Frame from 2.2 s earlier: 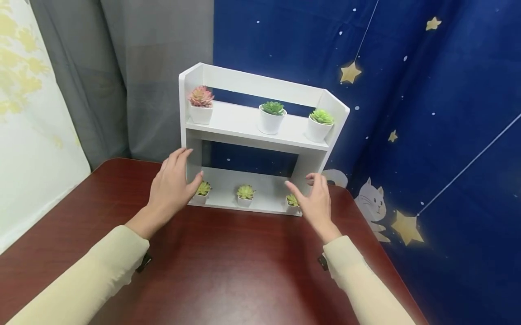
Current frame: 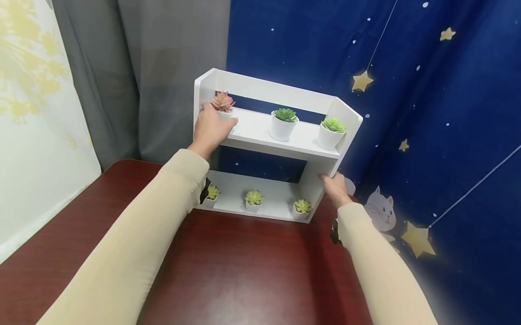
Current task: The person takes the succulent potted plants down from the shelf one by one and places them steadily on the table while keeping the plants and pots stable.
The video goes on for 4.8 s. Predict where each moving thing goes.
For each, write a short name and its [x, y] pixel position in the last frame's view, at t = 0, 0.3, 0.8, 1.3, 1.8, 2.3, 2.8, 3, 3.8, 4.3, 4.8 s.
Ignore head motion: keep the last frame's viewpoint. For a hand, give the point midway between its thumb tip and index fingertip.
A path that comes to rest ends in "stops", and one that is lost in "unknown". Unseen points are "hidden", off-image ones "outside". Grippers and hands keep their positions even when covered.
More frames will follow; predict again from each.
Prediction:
pink succulent in square white pot: [222, 107] [223, 109] [221, 111] [224, 135] [227, 161] [225, 179] [226, 197] [228, 204] [230, 213] stops
left hand: [216, 110] [216, 111] [218, 111] [222, 135] [226, 160] [223, 181] [223, 198] [224, 206] [225, 217] stops

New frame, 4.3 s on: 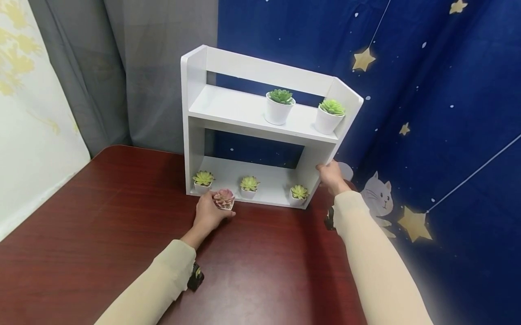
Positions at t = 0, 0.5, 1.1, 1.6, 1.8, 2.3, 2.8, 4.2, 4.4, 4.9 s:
left hand: [220, 204] [219, 202] [221, 200] [221, 198] [221, 198] [221, 195] [225, 187] [260, 117] [262, 113] [271, 109]

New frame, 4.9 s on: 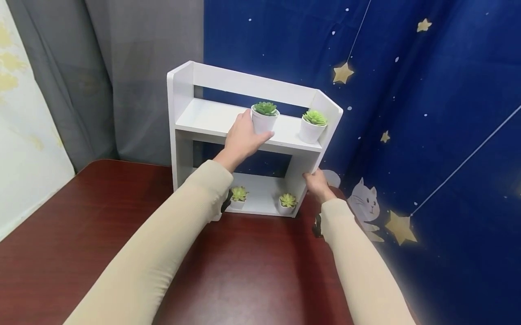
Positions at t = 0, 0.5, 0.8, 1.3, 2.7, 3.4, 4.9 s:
dark green succulent in round white pot: [264, 118] [265, 117] [264, 117] [263, 115] [275, 171] [270, 199] [254, 217]
left hand: [256, 120] [257, 117] [258, 118] [258, 119] [269, 175] [265, 200] [248, 220]

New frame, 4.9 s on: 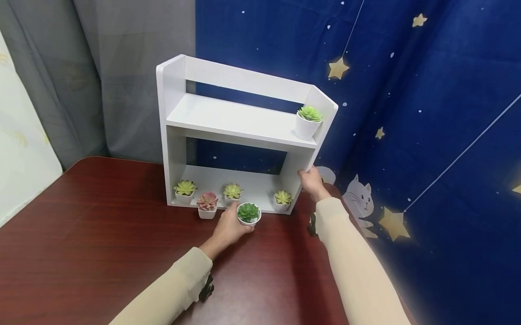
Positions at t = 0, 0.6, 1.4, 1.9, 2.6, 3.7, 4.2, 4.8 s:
left hand: [243, 217] [241, 218] [241, 214] [252, 199] [278, 162] [282, 123] [286, 122] [296, 121]

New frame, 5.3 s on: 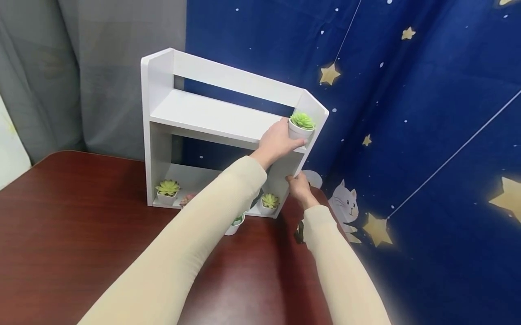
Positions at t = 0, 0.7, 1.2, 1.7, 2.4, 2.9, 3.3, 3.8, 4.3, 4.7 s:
light green succulent in round white pot: [301, 129] [304, 135] [302, 155] [283, 175] [281, 189] [279, 206] [279, 226] [272, 232] [266, 228] [264, 227]
left hand: [293, 130] [296, 137] [294, 158] [278, 177] [276, 192] [274, 209] [274, 228] [268, 235] [262, 231] [258, 230]

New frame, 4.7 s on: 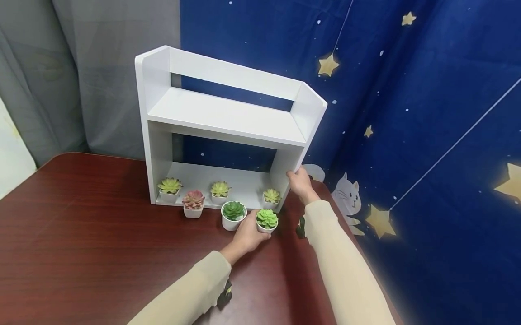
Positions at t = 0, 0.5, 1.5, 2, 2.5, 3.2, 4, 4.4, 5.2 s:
dark green succulent in round white pot: [233, 215] [226, 212] stops
light green succulent in round white pot: [266, 221] [258, 218] stops
left hand: [261, 224] [252, 222] [248, 219] [247, 218] [242, 220] [197, 193] [171, 185] [171, 191] [166, 199]

